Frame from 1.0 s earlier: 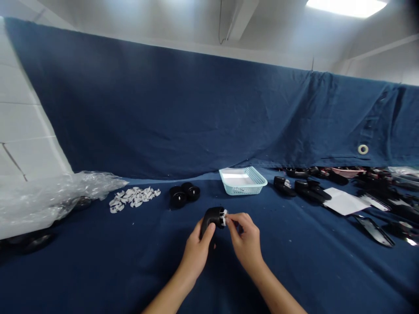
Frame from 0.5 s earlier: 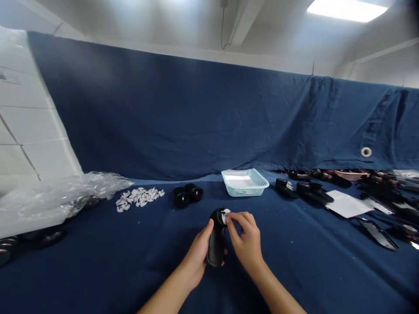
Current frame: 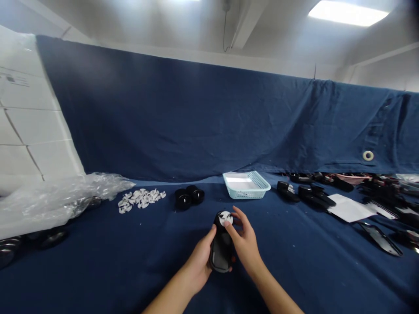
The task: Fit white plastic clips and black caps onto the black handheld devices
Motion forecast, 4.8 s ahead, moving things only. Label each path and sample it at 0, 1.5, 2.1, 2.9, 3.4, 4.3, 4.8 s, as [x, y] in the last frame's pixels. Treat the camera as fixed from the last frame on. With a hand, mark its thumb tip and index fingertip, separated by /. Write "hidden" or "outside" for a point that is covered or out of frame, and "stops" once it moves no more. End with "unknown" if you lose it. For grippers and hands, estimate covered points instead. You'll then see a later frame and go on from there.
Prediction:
black handheld device: [222, 243] [227, 251] [224, 249] [238, 237] [235, 243] [232, 249] [227, 243]
white plastic clip: [226, 218] [220, 228] [215, 229] [209, 220] [214, 225] stops
left hand: [217, 224]/[229, 234] [218, 229]/[221, 228] [212, 227]/[214, 230] [207, 219]/[208, 223] [211, 224]/[214, 226] [209, 228]/[214, 228] [208, 228]/[213, 229]
right hand: [227, 222]/[233, 208] [223, 229]/[220, 223] [221, 240]/[222, 224] [240, 221]/[228, 221] [231, 229]/[228, 214] [225, 233]/[224, 216] [220, 236]/[224, 215]

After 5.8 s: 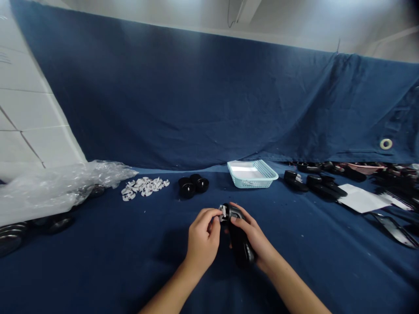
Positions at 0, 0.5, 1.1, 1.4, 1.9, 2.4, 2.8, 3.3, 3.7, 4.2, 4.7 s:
left hand: [217, 218]/[224, 215] [218, 215]/[218, 212] [219, 215]/[221, 216] [218, 217]/[222, 218] [218, 218]/[224, 213] [215, 220]/[225, 217] [214, 218]/[224, 217] [213, 221]/[223, 211] [216, 228]/[228, 217] [217, 232]/[225, 210] [222, 232]/[231, 214]

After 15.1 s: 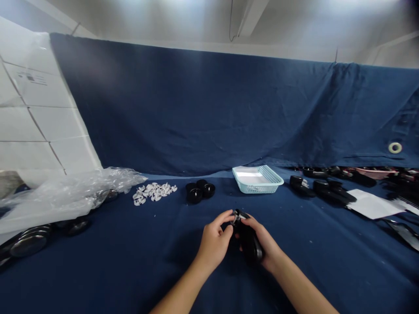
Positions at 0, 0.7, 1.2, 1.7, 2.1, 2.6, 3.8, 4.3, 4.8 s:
left hand: [232, 227]/[233, 212] [231, 219]/[231, 209] [226, 214]/[227, 209] [227, 214]/[230, 209] [232, 220]/[234, 211] [229, 221]/[229, 208] [223, 217]/[225, 208] [221, 213]/[226, 210] [217, 208]/[225, 209]

